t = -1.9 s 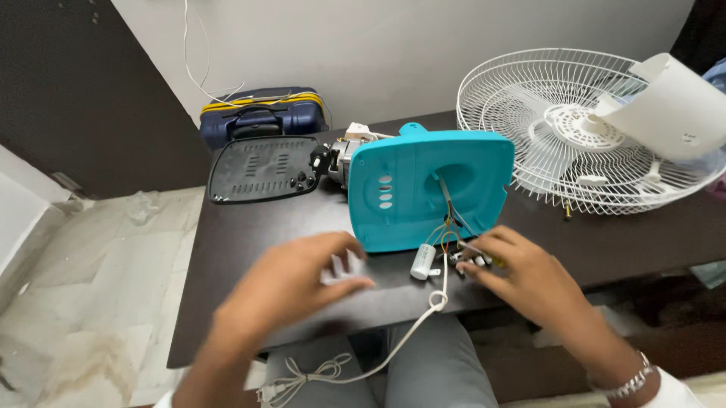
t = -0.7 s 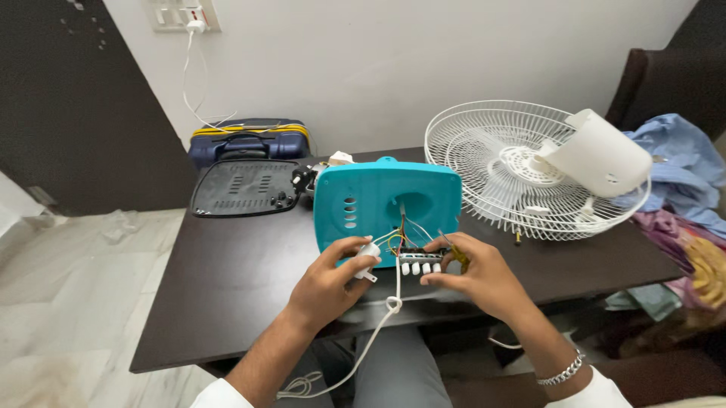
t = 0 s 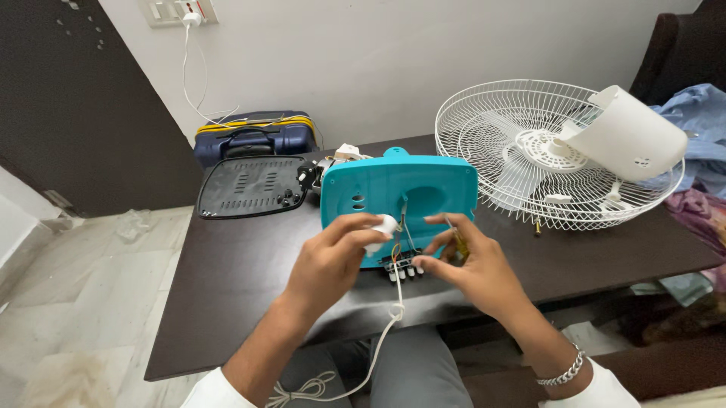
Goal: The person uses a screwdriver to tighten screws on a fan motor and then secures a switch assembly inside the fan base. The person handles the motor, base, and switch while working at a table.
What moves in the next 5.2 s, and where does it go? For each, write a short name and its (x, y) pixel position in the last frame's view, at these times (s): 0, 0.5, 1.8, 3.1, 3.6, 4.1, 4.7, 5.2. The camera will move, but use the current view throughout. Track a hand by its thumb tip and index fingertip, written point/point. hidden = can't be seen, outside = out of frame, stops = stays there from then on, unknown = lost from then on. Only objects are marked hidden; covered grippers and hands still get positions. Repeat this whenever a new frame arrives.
black push-button switch assembly: (403, 264) (418, 267) (383, 229) (366, 217) (362, 217) stops
white cylindrical capacitor: (381, 232) (451, 256) (423, 272) stops
yellow-handled screwdriver: (459, 241) (464, 247) (445, 232) (382, 204) (401, 205) (389, 222) (390, 217) (392, 223)
left hand: (365, 247)/(381, 233) (401, 286)/(389, 247) (372, 258)/(363, 239) (368, 243)/(334, 187) (367, 228)/(346, 198) (362, 229)/(343, 192) (364, 229)/(347, 182) (363, 232)/(340, 176)
right hand: (421, 263)/(429, 227) (444, 229)/(440, 230) (408, 251)/(412, 212) (368, 216)/(375, 191) (373, 219)/(388, 208) (369, 226)/(371, 203) stops

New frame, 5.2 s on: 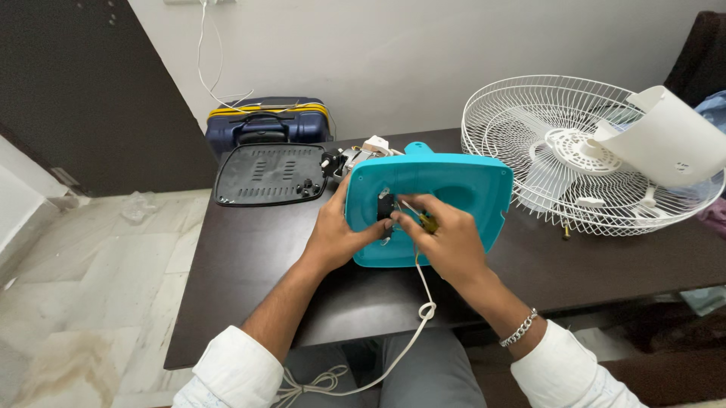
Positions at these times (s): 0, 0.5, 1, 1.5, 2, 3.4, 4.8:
yellow-handled screwdriver: (423, 219) (460, 208) (427, 250) (410, 241) (411, 240) stops
black vented base cover plate: (270, 175) (270, 175) (270, 175) (270, 175) (270, 175) (270, 188) (273, 224)
left hand: (391, 227)/(368, 167) (391, 224)/(354, 159) (390, 222)/(365, 174) (388, 223)/(364, 172) (385, 227)/(366, 175) (286, 236)/(271, 215) (227, 253)/(218, 234)
right hand: (397, 215)/(405, 197) (435, 195)/(444, 203) (410, 250)/(415, 238) (401, 229)/(392, 209) (394, 228)/(388, 205) (400, 225)/(392, 205) (401, 222)/(392, 202)

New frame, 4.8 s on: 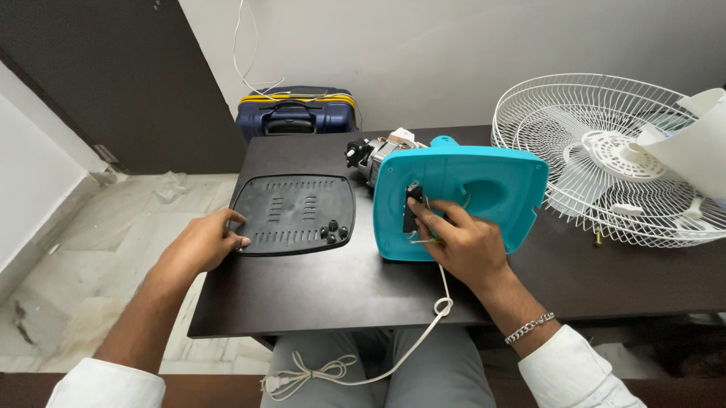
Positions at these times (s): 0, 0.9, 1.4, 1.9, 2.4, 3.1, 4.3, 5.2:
yellow-handled screwdriver: (432, 240) (432, 244) (430, 245) (428, 245) (426, 246) (428, 246) (440, 236) (414, 174)
left hand: (246, 240)/(239, 220) (383, 211)/(377, 184) (412, 192)/(397, 171) (411, 189)/(396, 165) (414, 191)/(406, 177) (412, 197)/(409, 186) (401, 197)/(410, 187) (401, 201)/(405, 192)
right hand: (419, 222)/(411, 201) (416, 225)/(411, 204) (416, 229)/(413, 205) (417, 231)/(412, 207) (416, 231)/(411, 207) (416, 229)/(411, 207) (416, 229)/(426, 207) (424, 200)/(413, 159)

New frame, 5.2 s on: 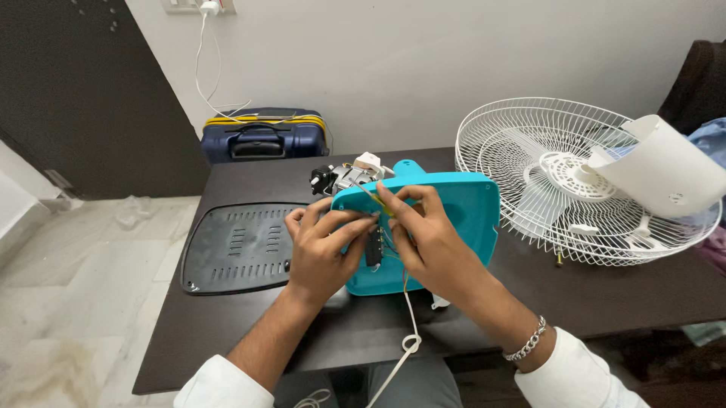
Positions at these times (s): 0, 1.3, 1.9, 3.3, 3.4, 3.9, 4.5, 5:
yellow-handled screwdriver: (379, 202) (400, 264) (409, 280) (398, 269) (396, 269) (395, 273) (382, 278) (361, 273)
left hand: (369, 228)/(372, 220) (367, 228)/(364, 219) (366, 229)/(363, 221) (363, 229)/(354, 217) (362, 229)/(355, 220) (361, 229)/(354, 209) (361, 231)/(356, 224) (362, 233)/(357, 224)
right hand: (390, 228)/(376, 188) (397, 275)/(396, 260) (395, 288)/(408, 271) (377, 267)/(392, 254) (375, 268)/(389, 255) (376, 269)/(380, 255) (377, 274)/(367, 256) (364, 297)/(333, 293)

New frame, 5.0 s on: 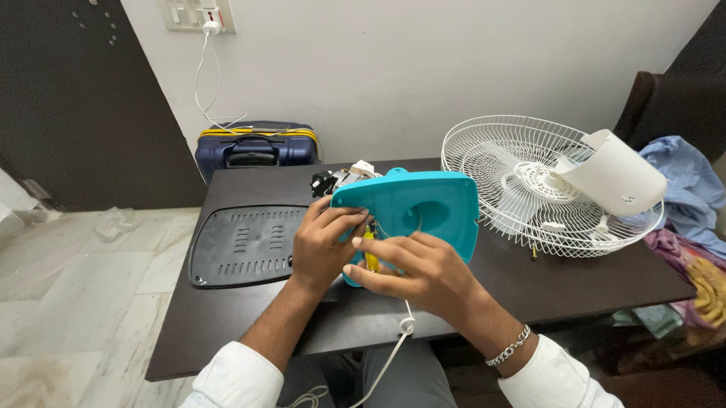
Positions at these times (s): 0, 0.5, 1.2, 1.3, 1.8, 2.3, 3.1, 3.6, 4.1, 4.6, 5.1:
yellow-handled screwdriver: (371, 252) (373, 249) (375, 242) (375, 241) (377, 238) (374, 247) (379, 242) (378, 250) (374, 256) (375, 253) (387, 243)
left hand: (366, 223)/(363, 215) (364, 221)/(368, 213) (367, 222)/(371, 210) (368, 223)/(372, 210) (368, 223)/(372, 210) (372, 220)/(376, 209) (372, 224)/(366, 211) (376, 225)/(368, 210) (377, 228)/(368, 204) (373, 226)/(374, 216) (373, 224)/(378, 212)
right hand: (372, 274)/(348, 267) (365, 281)/(351, 273) (366, 273)/(353, 267) (361, 273)/(352, 267) (371, 274)/(353, 273) (365, 284)/(349, 286) (368, 279)/(364, 273) (367, 277)/(353, 280) (361, 286)/(353, 291) (366, 294)/(354, 294) (380, 265)/(379, 268)

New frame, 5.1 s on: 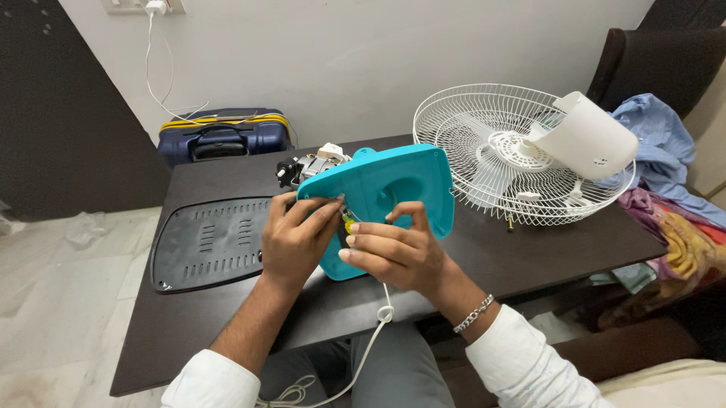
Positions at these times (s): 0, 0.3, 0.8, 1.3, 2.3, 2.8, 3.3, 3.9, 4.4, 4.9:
yellow-handled screwdriver: (351, 230) (350, 235) (348, 230) (353, 236) (347, 240) (340, 248) (352, 240) (346, 242) (338, 248) (337, 247)
right hand: (346, 253)/(343, 257) (351, 261)/(339, 268) (344, 268)/(336, 265) (342, 259)/(335, 258) (343, 265)/(325, 272) (339, 280)/(326, 285) (343, 260)/(336, 269) (335, 259)/(325, 269) (337, 274)/(319, 285) (334, 275)/(322, 279)

